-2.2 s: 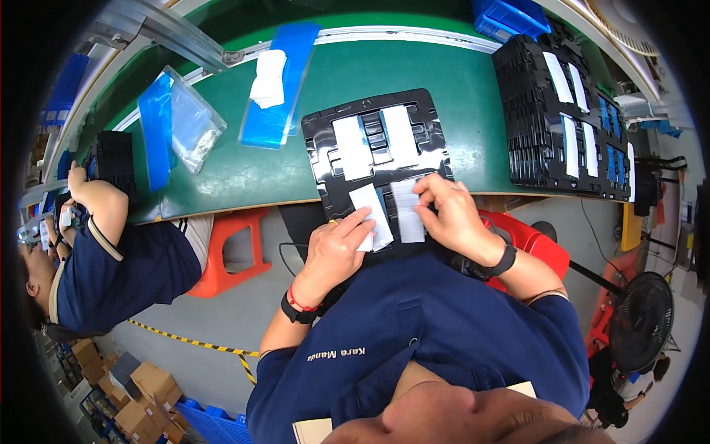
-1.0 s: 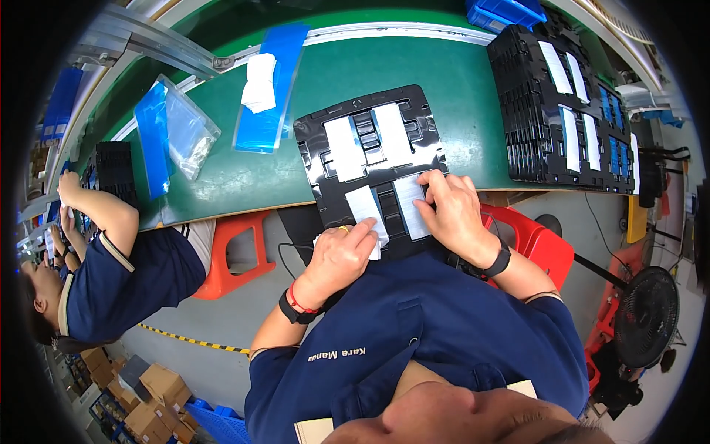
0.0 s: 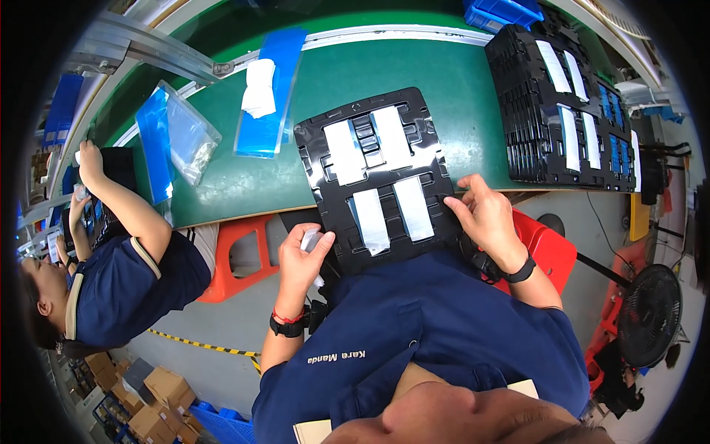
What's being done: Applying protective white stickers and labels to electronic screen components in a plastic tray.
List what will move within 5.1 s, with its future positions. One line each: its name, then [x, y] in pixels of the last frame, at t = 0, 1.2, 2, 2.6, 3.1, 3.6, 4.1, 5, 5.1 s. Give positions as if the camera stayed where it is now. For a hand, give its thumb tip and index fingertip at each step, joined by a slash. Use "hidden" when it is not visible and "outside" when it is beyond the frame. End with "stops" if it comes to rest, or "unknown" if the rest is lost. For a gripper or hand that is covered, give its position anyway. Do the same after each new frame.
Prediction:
black plastic tray with white strips: [377, 178] [376, 180] [381, 173] [419, 148] [554, 111] [570, 107] stops
stack of black trays with white strips: [540, 111] [540, 111] [540, 111] [540, 111] [540, 111] [540, 111] [540, 111] [540, 111] [529, 101]
stack of black trays with blue batteries: [615, 133] [615, 133] [615, 133] [615, 133] [615, 133] [615, 133] [615, 133] [599, 126] [601, 127]
bundle of white strips: [312, 246] [366, 230] [327, 249] [333, 241] [463, 169] [513, 141] [510, 138] hidden hidden
white protective strip: [372, 221] [370, 221] [373, 218] [401, 191] [546, 146] [569, 132] [566, 135] [559, 130] [559, 130]
white protective strip: [414, 208] [413, 208] [418, 202] [469, 179] [591, 158] [597, 141] [593, 143] stops
left hand: [332, 236]/[318, 231] [370, 232]/[365, 217] [347, 230]/[347, 225] [358, 208]/[358, 194] [510, 154]/[505, 149] [547, 137]/[538, 133] [545, 137]/[531, 138] [520, 185]/[542, 156] [518, 182]/[542, 156]
right hand: [451, 203]/[464, 188] [444, 203]/[460, 187] [442, 194]/[453, 166] [491, 168]/[501, 136] [593, 152]/[599, 126] [600, 140]/[605, 124] [597, 144]/[603, 135] [619, 171]/[619, 169] [617, 174]/[617, 171]

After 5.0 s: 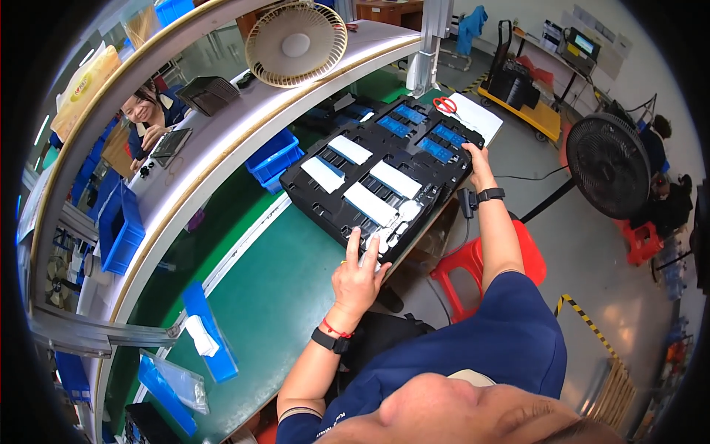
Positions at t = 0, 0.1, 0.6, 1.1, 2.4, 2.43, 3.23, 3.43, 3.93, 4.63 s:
black plastic tray with white strips: [361, 180] [361, 179] [357, 167] [358, 166] [356, 163] [356, 163] [356, 163] [356, 163] [359, 160] [411, 121]
stack of black trays with white strips: [355, 196] [356, 195] [360, 185] [361, 185] [362, 187] [362, 187] [362, 187] [362, 187] [362, 178] [405, 139]
stack of black trays with blue batteries: [425, 133] [426, 132] [448, 158] [464, 189] [487, 288] [485, 293] [290, 334] [283, 332] [285, 337] [282, 344]
bundle of white strips: hidden hidden hidden hidden [429, 352] [427, 357] [308, 402] [304, 404] [307, 410] [301, 415]
white protective strip: [371, 204] [371, 204] [359, 192] [350, 188] [345, 186] [345, 186] [345, 186] [345, 186] [353, 180] [416, 138]
white protective strip: [395, 180] [396, 180] [389, 173] [384, 176] [382, 176] [382, 176] [382, 176] [382, 176] [386, 174] [438, 130]
blue flat battery: [410, 113] [413, 113] [439, 127] [461, 152] [491, 246] [489, 249] [255, 313] [247, 307] [250, 310] [245, 320]
blue flat battery: [393, 125] [395, 127] [420, 136] [437, 158] [458, 262] [454, 265] [246, 345] [240, 340] [241, 343] [239, 353]
blue flat battery: [449, 135] [451, 135] [473, 158] [491, 189] [522, 298] [520, 301] [312, 322] [302, 319] [305, 324] [301, 338]
blue flat battery: [435, 149] [437, 150] [455, 169] [466, 199] [492, 315] [489, 319] [302, 356] [295, 354] [298, 360] [294, 373]
left hand: [387, 267]/[374, 238] [385, 266]/[374, 238] [366, 250]/[355, 222] [347, 245]/[336, 217] [459, 328]/[454, 317] [456, 333]/[451, 321] [281, 382]/[292, 383] [272, 384]/[285, 382] [270, 376]/[278, 368] [281, 360]/[287, 353]
right hand: [464, 144]/[466, 140] [466, 146]/[466, 142] [486, 169]/[495, 168] [501, 206]/[509, 204] [533, 322]/[554, 297] [532, 324]/[553, 299] [361, 326]/[360, 287] [334, 277]/[326, 238] [323, 210]/[320, 191] [402, 175]/[387, 155]

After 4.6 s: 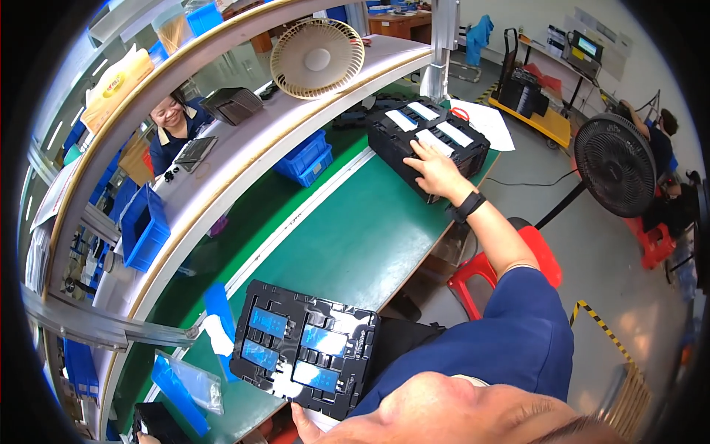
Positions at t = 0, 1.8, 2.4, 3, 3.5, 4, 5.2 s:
stack of black trays with blue batteries: [304, 347] [305, 353] [311, 350] [317, 339] [325, 335] [318, 336] [320, 338]
bundle of white strips: [322, 420] [327, 425] [334, 427] [310, 416] [325, 410] [236, 353] [277, 297]
blue flat battery: [267, 323] [269, 326] [272, 323] [293, 304] [302, 299] [299, 301] [299, 305]
blue flat battery: [260, 355] [261, 359] [262, 355] [271, 332] [278, 328] [272, 332] [271, 337]
blue flat battery: [324, 341] [328, 346] [335, 344] [350, 344] [355, 335] [348, 340] [347, 341]
blue flat battery: [315, 376] [320, 383] [324, 380] [329, 371] [337, 363] [329, 367] [324, 371]
left hand: [303, 363]/[308, 357] [306, 394]/[306, 387] [314, 406]/[298, 398] [306, 395]/[292, 384] [319, 388]/[306, 379] [239, 344]/[226, 325] [285, 302]/[286, 285]
right hand: [421, 180]/[406, 161] [430, 121]/[434, 110] [443, 177]/[442, 145] [341, 243]/[324, 213] [309, 298]/[280, 270] [306, 291]/[282, 263] [298, 262]/[300, 262]

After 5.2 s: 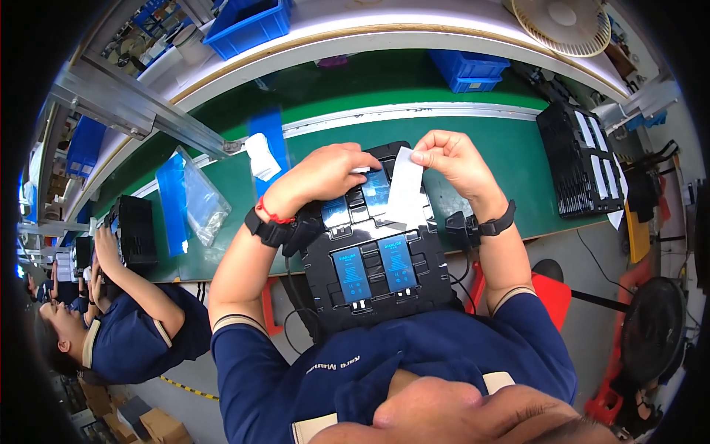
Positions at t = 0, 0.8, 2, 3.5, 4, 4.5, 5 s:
bundle of white strips: [359, 170] [331, 151] [334, 191] [338, 175] stops
white protective strip: [405, 186] [395, 202] [374, 155] [377, 154] [372, 156] hidden hidden
blue flat battery: [375, 193] [360, 176] [377, 189] stops
left hand: [364, 180]/[377, 165] [343, 177]/[340, 165] [374, 175]/[377, 163] [364, 170]/[357, 170] stops
right hand: [413, 156]/[413, 157] [395, 173]/[401, 176] [382, 150]/[380, 141] [385, 161]/[382, 151] [383, 152]/[381, 152] [383, 158]/[377, 155] [386, 159]/[376, 156]

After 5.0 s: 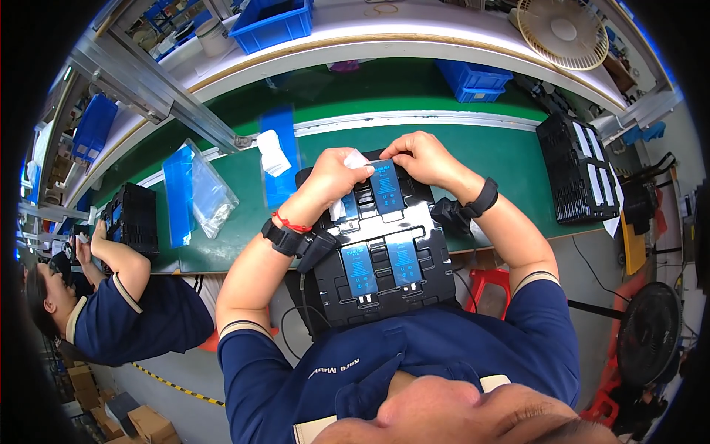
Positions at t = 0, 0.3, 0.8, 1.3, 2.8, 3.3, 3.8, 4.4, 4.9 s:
bundle of white strips: [349, 170] [346, 171] [337, 200] [329, 180] [316, 163] [323, 166] stops
left hand: [373, 172]/[369, 171] [368, 172]/[363, 155] [360, 189]/[356, 162] [321, 188]/[345, 176] [341, 172]/[337, 170] [348, 175]/[344, 172] stops
right hand: [395, 160]/[386, 157] [400, 168]/[393, 156] [374, 178]/[376, 173] [375, 187]/[375, 185] [350, 178]/[351, 173] [354, 174]/[352, 169] stops

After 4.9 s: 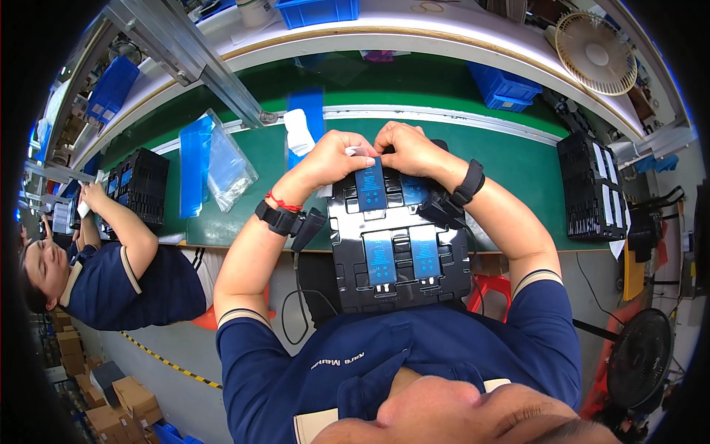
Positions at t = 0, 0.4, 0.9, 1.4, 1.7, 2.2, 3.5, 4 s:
bundle of white strips: [352, 152] [340, 151] [386, 203] [418, 205] [400, 205] [363, 204] [388, 231] [380, 233]
white protective strip: hidden hidden hidden [466, 238] [462, 274] [425, 261] [431, 282] [431, 282]
white protective strip: hidden hidden hidden hidden hidden hidden [395, 255] [417, 265]
blue flat battery: [425, 252] [425, 252] [425, 252] [421, 253] [429, 249] [412, 214] [433, 265] [433, 265]
left hand: [375, 162]/[375, 159] [362, 163]/[368, 140] [414, 195]/[414, 167] [404, 247]/[428, 222] [409, 247]/[423, 225] [400, 199]/[400, 192] [413, 233]/[415, 200] [370, 259]/[387, 234]
right hand: [380, 162]/[379, 157] [397, 156]/[389, 139] [406, 181]/[412, 181] [486, 212]/[481, 208] [476, 244]/[475, 241] [431, 230]/[431, 224] [413, 232]/[419, 225] [428, 250]/[427, 245]

